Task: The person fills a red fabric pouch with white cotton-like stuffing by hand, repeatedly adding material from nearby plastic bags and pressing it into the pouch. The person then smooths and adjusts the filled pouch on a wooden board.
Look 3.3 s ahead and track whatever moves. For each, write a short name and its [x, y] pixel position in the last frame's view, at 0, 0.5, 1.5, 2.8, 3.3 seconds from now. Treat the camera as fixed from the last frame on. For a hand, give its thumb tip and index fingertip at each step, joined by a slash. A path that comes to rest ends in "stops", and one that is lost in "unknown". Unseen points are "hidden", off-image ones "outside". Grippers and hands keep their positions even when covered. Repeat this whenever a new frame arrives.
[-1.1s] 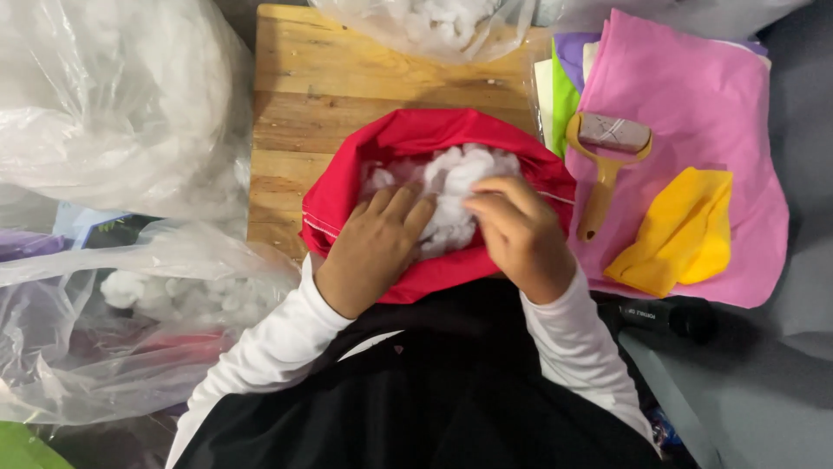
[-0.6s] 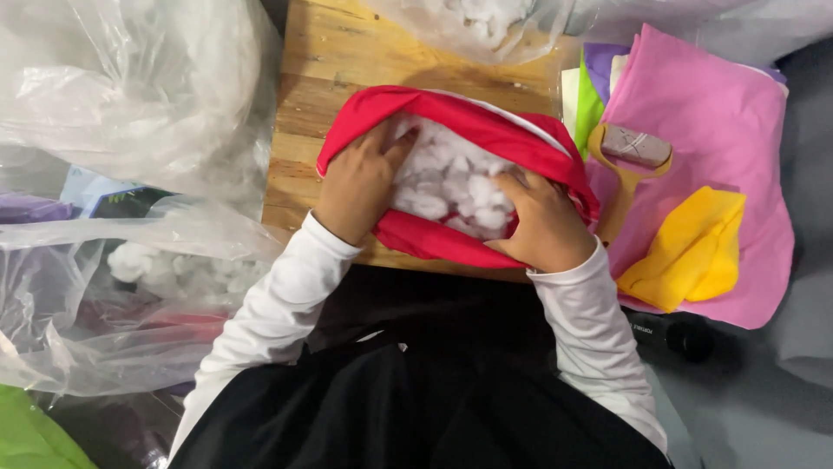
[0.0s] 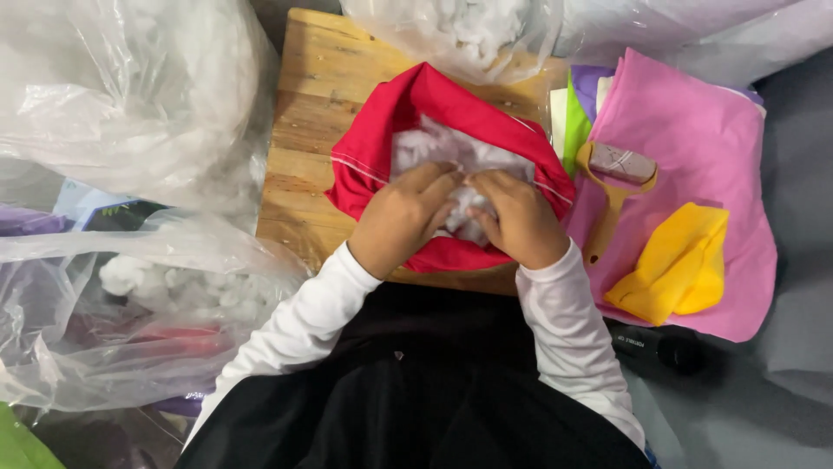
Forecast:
left hand: [454, 206]/[462, 177] [425, 199]/[441, 160] [434, 196]/[453, 161] [361, 136]/[375, 134] [325, 151]/[323, 130]
right hand: [462, 210]/[460, 178] [482, 196]/[472, 153] [460, 218]/[453, 197] [549, 187]/[567, 160] [603, 168]/[610, 158]

